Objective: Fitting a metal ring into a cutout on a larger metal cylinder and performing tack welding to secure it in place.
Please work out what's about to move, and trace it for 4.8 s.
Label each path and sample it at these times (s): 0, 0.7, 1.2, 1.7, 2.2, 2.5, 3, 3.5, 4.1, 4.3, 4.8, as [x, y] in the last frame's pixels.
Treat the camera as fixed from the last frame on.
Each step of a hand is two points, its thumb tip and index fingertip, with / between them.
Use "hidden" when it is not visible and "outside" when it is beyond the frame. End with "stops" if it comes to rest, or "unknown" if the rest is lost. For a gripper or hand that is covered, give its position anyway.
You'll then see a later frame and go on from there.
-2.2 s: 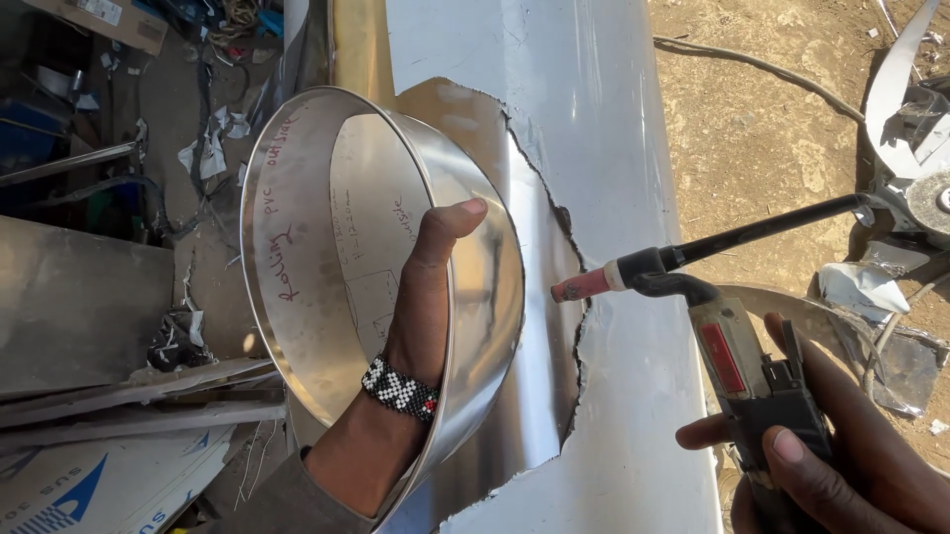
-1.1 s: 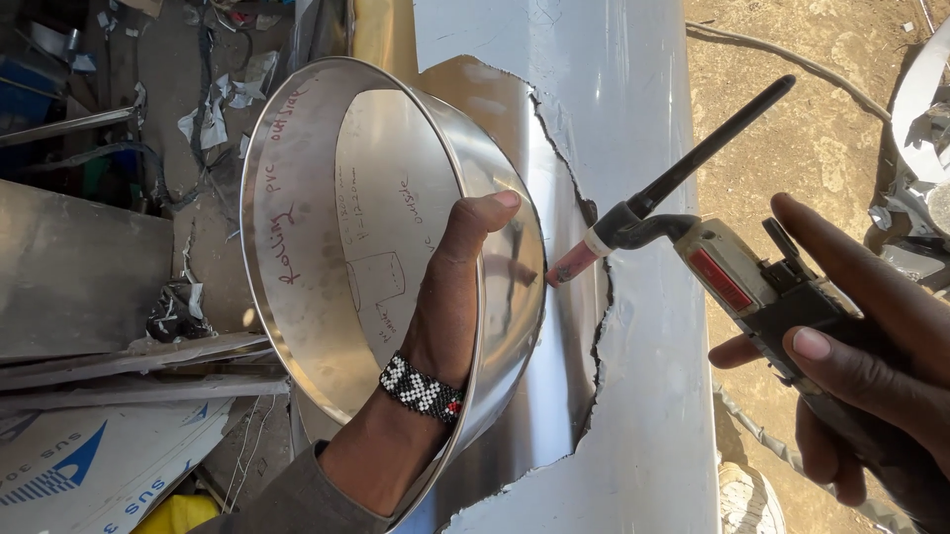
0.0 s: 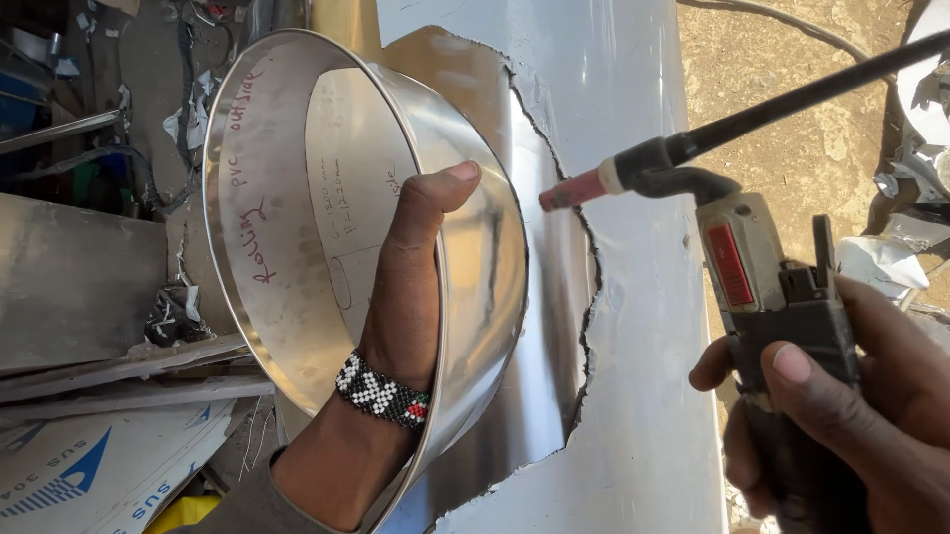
rolled stainless steel ring with red writing: [365, 260] [367, 262] [365, 258] [361, 246] [349, 240] [345, 238] [337, 238] [348, 241] [374, 240] [361, 245] [349, 250]
TIG welding torch with pink nozzle: [742, 258] [729, 255] [803, 298] [766, 264] [709, 214] [699, 196] [689, 180] [678, 178] [671, 182] [669, 156] [664, 151]
left hand: [474, 174]/[477, 221] [467, 179]/[473, 211] [432, 163]/[469, 191] [450, 187]/[447, 213] [451, 179]/[456, 209] [447, 176]/[471, 210] [436, 174]/[477, 214] [453, 173]/[481, 226] [461, 181]/[468, 210] [447, 179]/[442, 202] [443, 176]/[460, 196]
right hand: [786, 343]/[761, 237] [776, 332]/[790, 209] [848, 381]/[842, 258] [808, 343]/[810, 217] [774, 280]/[774, 135] [764, 255]/[757, 108] [753, 242]/[754, 84] [749, 262]/[731, 101] [719, 267]/[689, 119] [748, 234]/[708, 65] [741, 223]/[700, 59]

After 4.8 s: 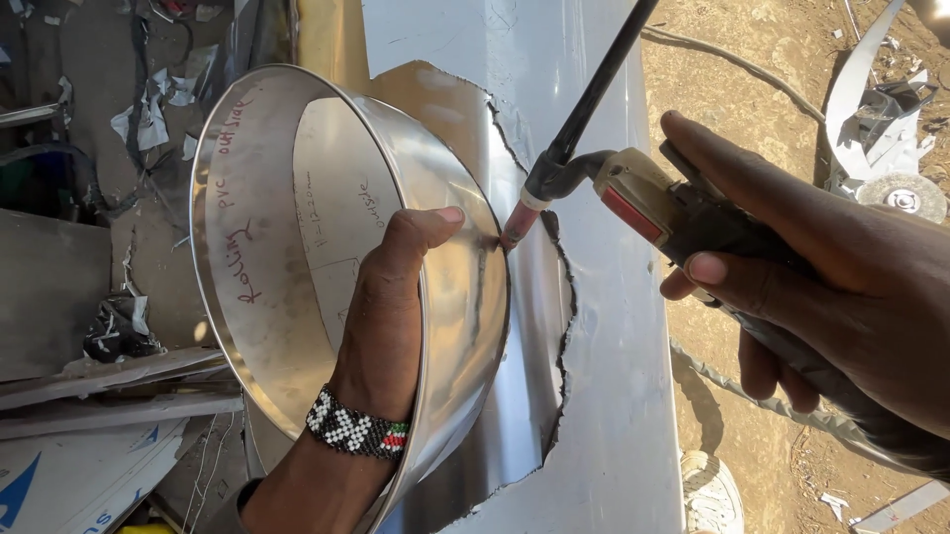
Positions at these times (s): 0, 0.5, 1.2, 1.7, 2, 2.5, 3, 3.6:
rolled stainless steel ring with red writing: [349, 282] [355, 280] [354, 280] [343, 284] [325, 272] [319, 278] [310, 285] [282, 324]
TIG welding torch with pink nozzle: [643, 197] [646, 210] [646, 198] [702, 200] [723, 232] [732, 299] [725, 339] [715, 414]
left hand: [444, 216]/[454, 229] [444, 215]/[440, 240] [438, 224]/[464, 225] [439, 233]/[465, 195] [474, 396]/[498, 339] [451, 429]/[459, 412] [407, 483]/[375, 492] [411, 495]/[358, 508]
right hand: [709, 266]/[674, 117] [706, 274]/[662, 154] [713, 262]/[677, 129] [778, 282]/[761, 123] [803, 318]/[781, 161] [797, 374]/[781, 226] [777, 418]/[777, 276] [763, 501]/[768, 351]

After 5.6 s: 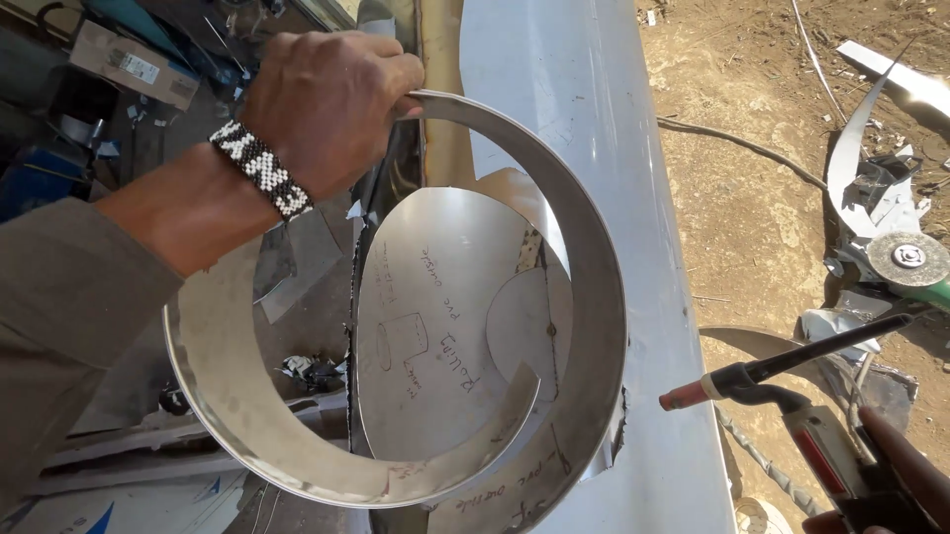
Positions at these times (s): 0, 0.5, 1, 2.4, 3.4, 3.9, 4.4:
rolled stainless steel ring with red writing: [393, 311] [426, 337] [424, 312] [393, 344] hidden hidden [244, 374]
TIG welding torch with pink nozzle: [827, 452] [835, 453] [876, 473] [693, 277] [691, 249] [677, 250] [700, 273]
left hand: [422, 102]/[402, 94] [381, 182]/[365, 190] [303, 261]/[297, 271] [257, 311]/[238, 340] unknown
right hand: [863, 510]/[863, 410] [878, 518]/[870, 417] [889, 529]/[895, 432] [726, 307]/[715, 238] [716, 273]/[685, 233] [699, 277]/[667, 243] [746, 311]/[752, 222]

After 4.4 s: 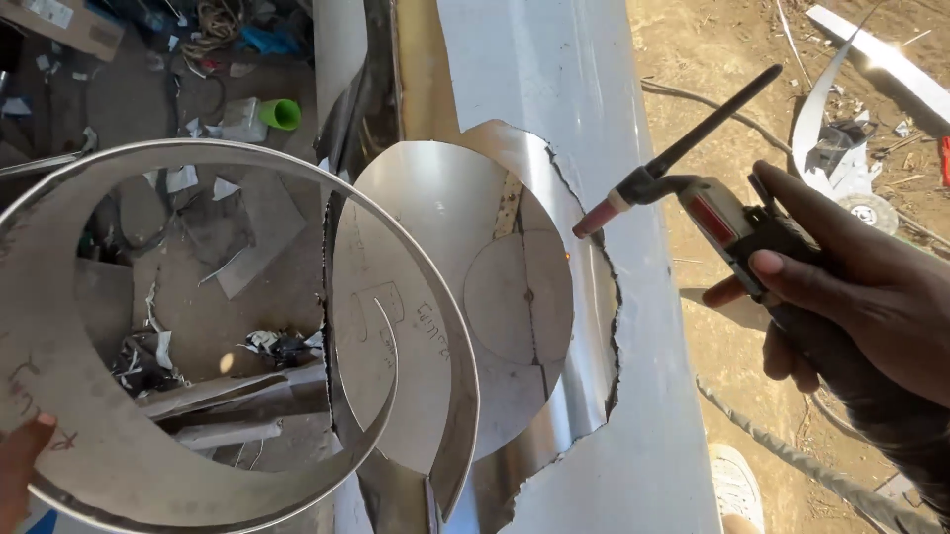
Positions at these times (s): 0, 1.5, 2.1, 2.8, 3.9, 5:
rolled stainless steel ring with red writing: [215, 338] [449, 246] [458, 239] [478, 262] [463, 293] [462, 289]
TIG welding torch with pink nozzle: [720, 215] [895, 370] [891, 415] [763, 484] outside [681, 527]
left hand: [75, 381]/[70, 372] [636, 365]/[551, 318] [560, 416]/[534, 443] [577, 434]/[543, 454] [571, 433]/[543, 458] [573, 436]/[563, 446]
right hand: [773, 252]/[778, 158] [945, 442]/outside [937, 496]/[946, 380] outside/[837, 411] outside/[662, 502] outside/[733, 515]

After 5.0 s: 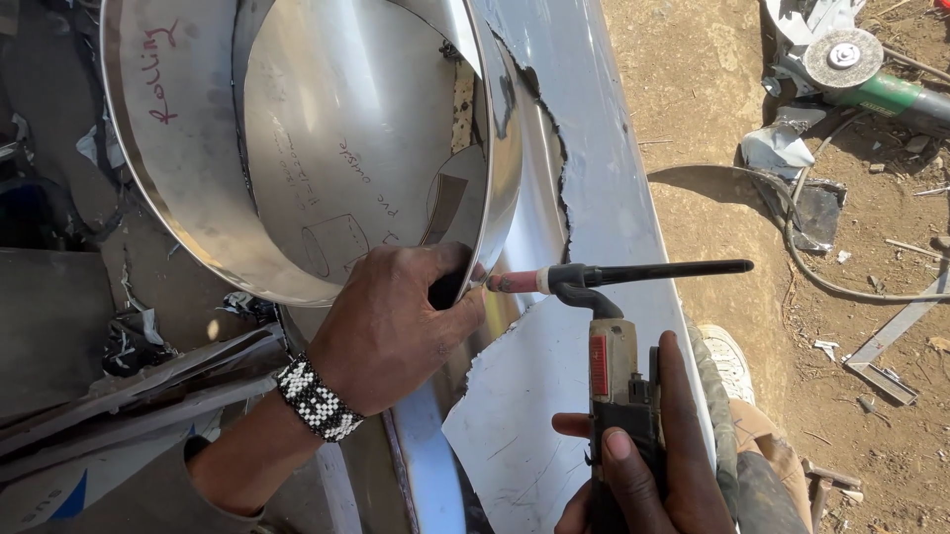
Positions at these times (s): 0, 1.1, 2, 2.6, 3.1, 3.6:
rolled stainless steel ring with red writing: [312, 126] [315, 129] [315, 183] [324, 184] [325, 192] [329, 185]
TIG welding torch with pink nozzle: [613, 362] [681, 311] [692, 199] [698, 183] [697, 190] [655, 195]
left hand: [481, 284]/[476, 300] outside outside outside outside outside/[262, 0]
right hand: [613, 439]/[670, 342] [689, 378]/[742, 287] [705, 252]/[750, 156] [728, 247]/[749, 150] [717, 238]/[737, 134] [689, 239]/[701, 135]

